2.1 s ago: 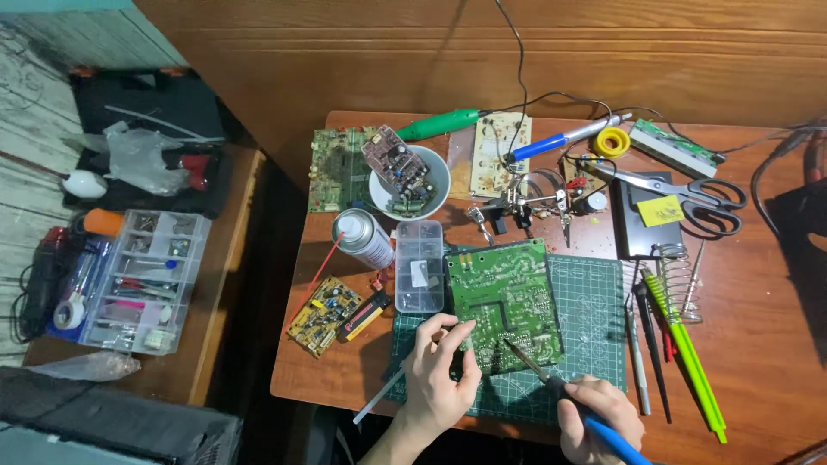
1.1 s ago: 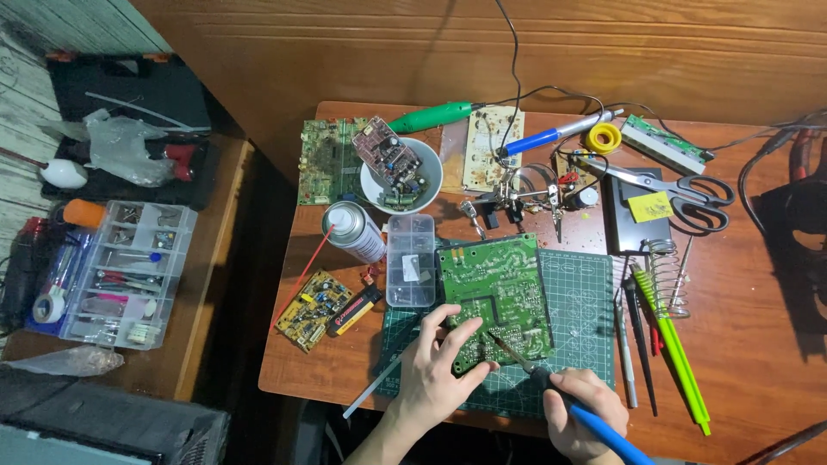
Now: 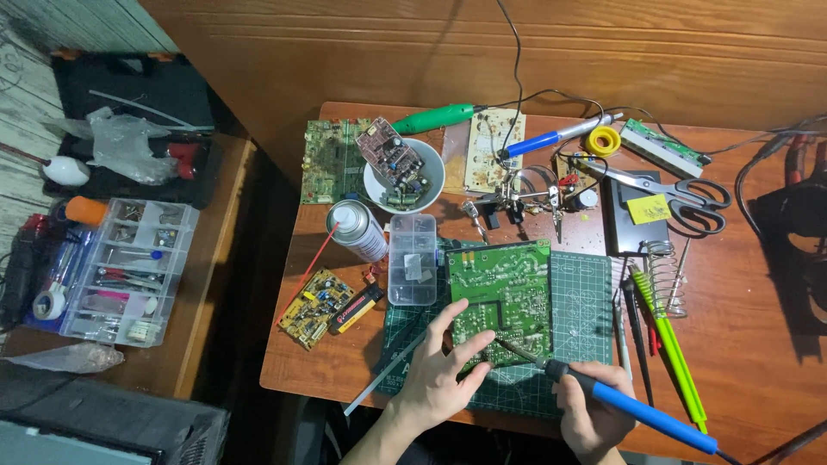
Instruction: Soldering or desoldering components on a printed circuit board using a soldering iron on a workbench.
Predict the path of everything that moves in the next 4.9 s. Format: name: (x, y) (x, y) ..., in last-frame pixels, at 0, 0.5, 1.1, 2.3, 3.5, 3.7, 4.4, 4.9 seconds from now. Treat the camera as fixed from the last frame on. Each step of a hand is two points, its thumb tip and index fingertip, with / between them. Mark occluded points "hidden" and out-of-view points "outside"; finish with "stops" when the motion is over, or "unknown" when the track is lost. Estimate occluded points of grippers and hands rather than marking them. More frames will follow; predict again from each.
blue soldering iron with dark collar: (597, 389) (597, 388) (599, 395) (596, 396) (585, 415) (581, 411) (591, 418) (582, 423)
right hand: (570, 374)/(577, 365) (568, 370)/(574, 364) (570, 375)/(575, 367) (568, 376)/(572, 369) (571, 398)/(574, 393) (565, 396)/(568, 391) (576, 402)/(579, 398) (563, 403)/(565, 402)

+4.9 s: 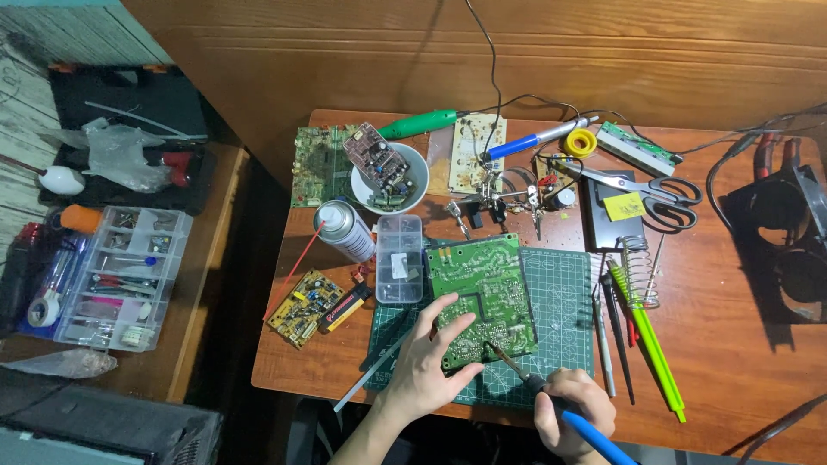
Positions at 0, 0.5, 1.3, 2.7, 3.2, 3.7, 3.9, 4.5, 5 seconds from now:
blue soldering iron with dark collar: (561, 411) (564, 408) (576, 413) (635, 416) (629, 427) (618, 439) (615, 439) (620, 440) (629, 438)
left hand: (482, 367)/(471, 313) (481, 368)/(472, 314) (418, 346)/(440, 343) (482, 368)/(465, 317) (484, 369)/(460, 327) (479, 363)/(463, 316) stops
right hand: (542, 392)/(546, 391) (555, 393)/(558, 390) (572, 402)/(577, 395) (620, 405)/(635, 395) (621, 422)/(627, 408) (606, 427)/(607, 418) (604, 428)/(605, 419) (612, 431)/(612, 420) (624, 424)/(629, 420)

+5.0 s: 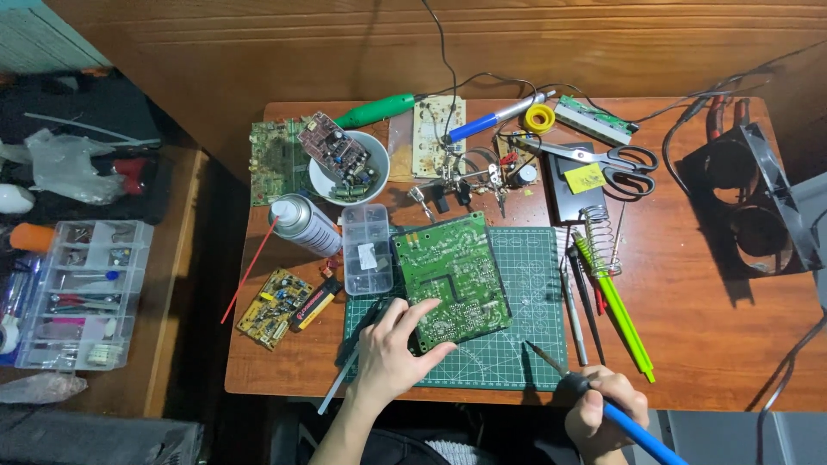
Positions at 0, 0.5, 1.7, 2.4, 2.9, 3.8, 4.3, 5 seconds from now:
blue soldering iron with dark collar: (600, 404) (600, 403) (542, 394) (537, 390) (538, 389) (542, 386) (540, 388) (535, 386)
right hand: (594, 391)/(599, 386) (596, 390)/(601, 387) (536, 387)/(538, 375) (529, 381)/(532, 370) stops

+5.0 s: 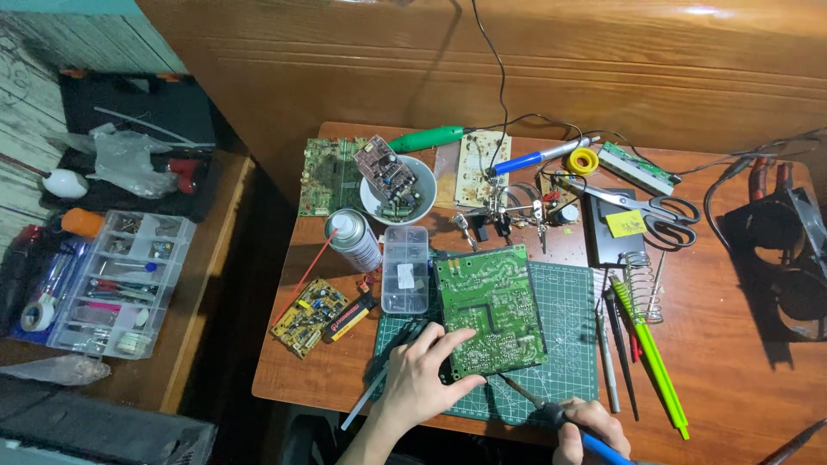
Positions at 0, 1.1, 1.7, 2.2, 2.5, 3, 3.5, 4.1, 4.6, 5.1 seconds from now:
right hand: (571, 419)/(569, 412) (565, 417)/(566, 406) (566, 420)/(564, 411) (564, 420)/(565, 412) (562, 423)/(562, 412) (559, 425)/(563, 414) (561, 426)/(563, 414) (553, 428)/(556, 418) (561, 426)/(564, 416) (562, 428)/(566, 416)

